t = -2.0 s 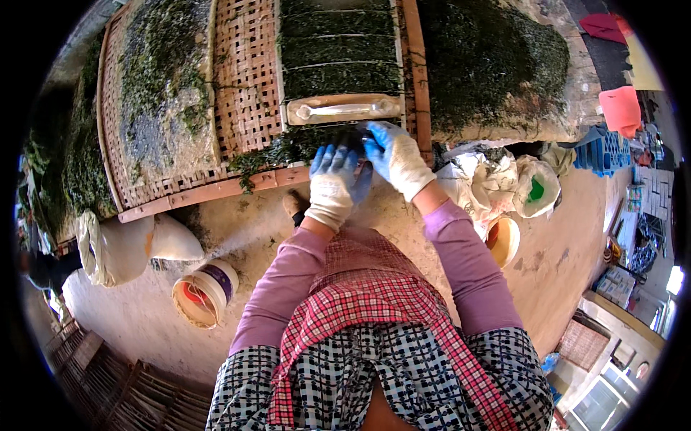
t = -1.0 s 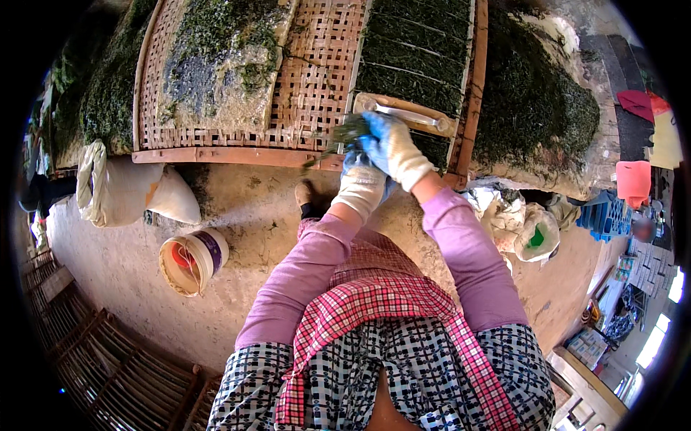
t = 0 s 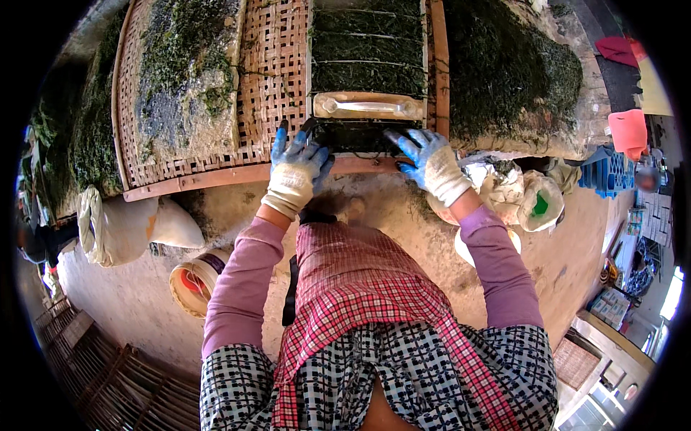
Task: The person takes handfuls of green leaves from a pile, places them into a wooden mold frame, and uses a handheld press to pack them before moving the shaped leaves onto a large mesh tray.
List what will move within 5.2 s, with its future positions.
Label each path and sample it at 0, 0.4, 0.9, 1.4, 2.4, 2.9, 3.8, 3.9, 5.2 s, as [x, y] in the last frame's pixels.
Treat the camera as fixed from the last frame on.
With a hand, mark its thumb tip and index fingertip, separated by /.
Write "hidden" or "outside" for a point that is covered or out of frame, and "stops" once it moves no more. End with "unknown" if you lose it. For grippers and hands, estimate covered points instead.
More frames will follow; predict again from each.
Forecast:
wooden hand press with handle: [368, 106] [368, 106] [363, 115] [366, 137] [192, 101] stops
ladder-like mold frame: [367, 39] [367, 39] [367, 39] [367, 39] [367, 41] [379, 43] [385, 6] [387, 1] outside
left hand: [329, 160]/[325, 150] [327, 151]/[319, 130] [326, 161]/[320, 153] [339, 158]/[327, 129] [298, 162]/[296, 143] [255, 168]/[281, 141] [302, 161]/[291, 127] [279, 159]/[288, 128] [290, 121]/[296, 100]
right hand: [402, 165]/[391, 130] [366, 148]/[363, 137] [373, 123]/[375, 116] [359, 157]/[360, 145] [437, 136]/[437, 123] [482, 133]/[476, 119] [308, 88]/[306, 50] [305, 68]/[306, 33] [451, 88]/[441, 84]

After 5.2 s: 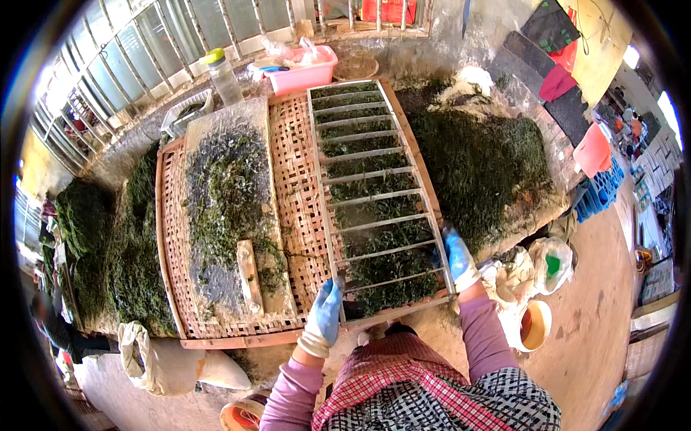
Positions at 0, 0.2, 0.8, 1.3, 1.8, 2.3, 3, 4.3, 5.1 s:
wooden hand press with handle: [249, 277] [249, 277] [249, 277] [249, 277] [249, 277] [249, 277] [249, 277] [405, 258] [434, 255]
ladder-like mold frame: [369, 176] [363, 170] [370, 156] [348, 179] [335, 180] [230, 209] [235, 214] [351, 174] [383, 165]
flat leaf-covered board: [232, 205] [232, 205] [232, 205] [232, 205] [232, 205] [232, 205] [242, 211] [357, 176] [379, 174]
left hand: [342, 295]/[341, 278] [334, 256]/[340, 258] [312, 243]/[310, 238] [302, 262]/[307, 260] [272, 267]/[280, 269] [201, 283]/[209, 279] [204, 317]/[204, 314] [289, 257]/[298, 269] [350, 249]/[351, 250]
right hand: [445, 233]/[438, 232] [423, 240]/[422, 238] [409, 239]/[401, 232] [402, 225]/[385, 210] [315, 190]/[308, 181] [287, 268]/[285, 261] [298, 290]/[308, 297] [443, 237]/[440, 240] [462, 209]/[456, 212]

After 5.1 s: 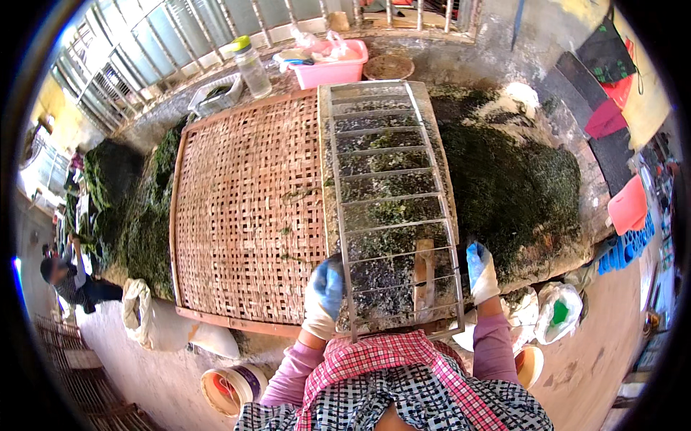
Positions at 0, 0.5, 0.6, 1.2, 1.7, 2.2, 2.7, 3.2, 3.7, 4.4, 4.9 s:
wooden hand press with handle: [424, 280] [424, 280] [424, 280] [424, 280] [416, 285] [426, 266] [369, 252] [373, 260] stops
ladder-like mold frame: [389, 183] [356, 186] [326, 191] [285, 204] [282, 207] [281, 204] [280, 189] stops
left hand: [334, 265]/[339, 265] [321, 274]/[326, 265] [295, 274]/[301, 269] [255, 262]/[258, 260] [251, 264]/[249, 256] [250, 261]/[242, 247] [247, 247]/[229, 231] [491, 271]/[496, 252] [541, 213]/[538, 208] [553, 220]/[550, 213] [547, 228]/[535, 213]
right hand: [471, 243]/[465, 244] [427, 254]/[423, 256] [411, 252]/[407, 256] [336, 260]/[347, 262] [378, 262]/[398, 249] [431, 285]/[436, 283] [385, 276]/[396, 259] [537, 256]/[542, 250] [568, 216]/[571, 214] [566, 220]/[569, 213] [560, 224]/[572, 216]

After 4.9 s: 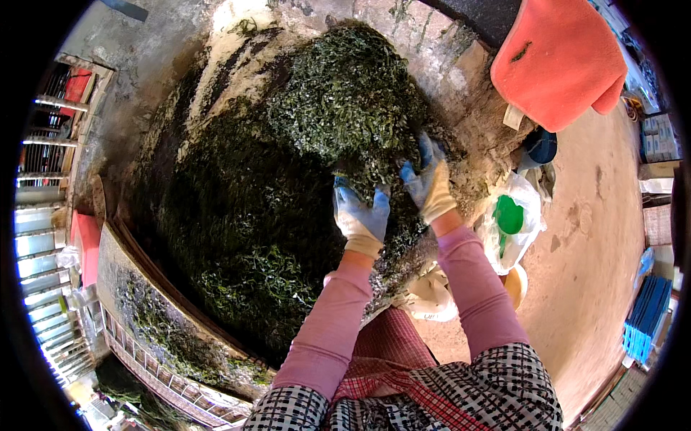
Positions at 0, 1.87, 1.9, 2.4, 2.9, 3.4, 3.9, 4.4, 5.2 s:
clump of chopped light-green leaves: [378, 172] [146, 326] stops
left hand: [379, 188]/[345, 177] [158, 365]/[154, 360] [156, 366]/[152, 362] [154, 335]/[145, 332] [261, 318]/[237, 307] [202, 262]/[192, 247] [74, 274]/[55, 255] [146, 309]/[130, 298] [190, 319]/[173, 309]
right hand: [400, 164]/[419, 129] [156, 321]/[145, 308] [159, 323]/[148, 310] [165, 319]/[162, 308] [349, 290]/[359, 269] [243, 237]/[243, 212] [143, 212]/[155, 174] [192, 251]/[168, 223] [195, 234]/[192, 219]

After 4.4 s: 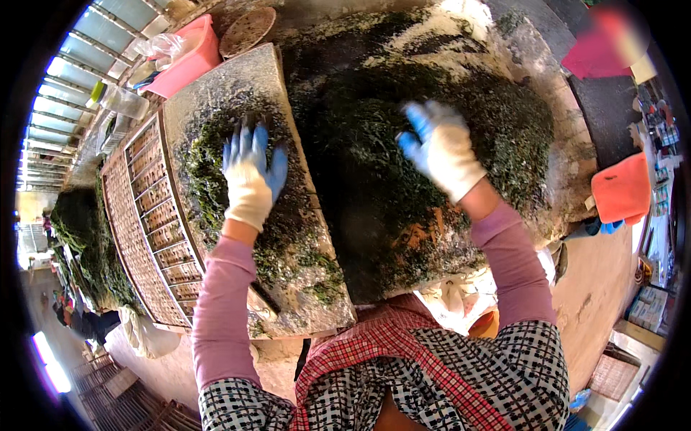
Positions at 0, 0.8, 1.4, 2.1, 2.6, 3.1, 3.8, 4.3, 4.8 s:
bunch of long dark-green leaves: hidden hidden hidden hidden hidden [381, 66] [422, 120] [319, 200] [402, 149]
left hand: [275, 143]/[262, 120] [287, 190]/[273, 169] [290, 181]/[277, 161] [289, 188]/[276, 167] [288, 186]/[275, 166] [288, 176]/[276, 158] [235, 197]/[248, 154] [242, 230]/[308, 173] [361, 125]/[397, 128]
right hand: [406, 136]/[412, 102] [336, 126]/[336, 113] [495, 13]/outside [330, 163]/[316, 140] [353, 150]/[343, 133] [401, 13]/[385, 17] [415, 7]/[418, 26] [338, 77]/[323, 49] [447, 125]/[443, 110]

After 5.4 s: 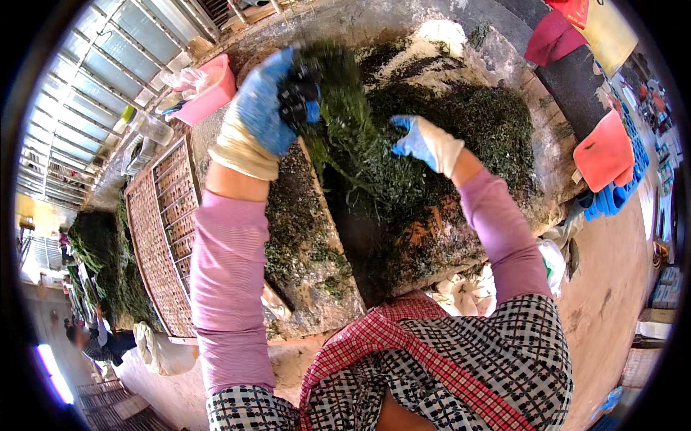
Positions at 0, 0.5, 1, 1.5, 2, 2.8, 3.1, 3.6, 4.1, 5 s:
bunch of long dark-green leaves: [337, 113] [358, 116] [361, 164] [360, 122] [326, 154] [344, 209] [295, 227] [305, 285] [179, 251] [164, 170]
left hand: [285, 47]/[304, 56] [356, 119]/[377, 117] [312, 132]/[336, 125] [305, 75]/[349, 84] [295, 120]/[320, 114] [314, 202]/[334, 190] [285, 222]/[305, 207] [266, 288]/[292, 282] [162, 260]/[179, 249] [146, 181]/[142, 175]
right hand: [389, 128]/[389, 122] [375, 54]/[379, 33] [418, 173]/[418, 156] [365, 184]/[353, 158] [377, 192]/[378, 183] [377, 142]/[366, 124] [452, 177]/[443, 164] [300, 247]/[288, 249] [200, 246]/[204, 239] [178, 159]/[182, 149]

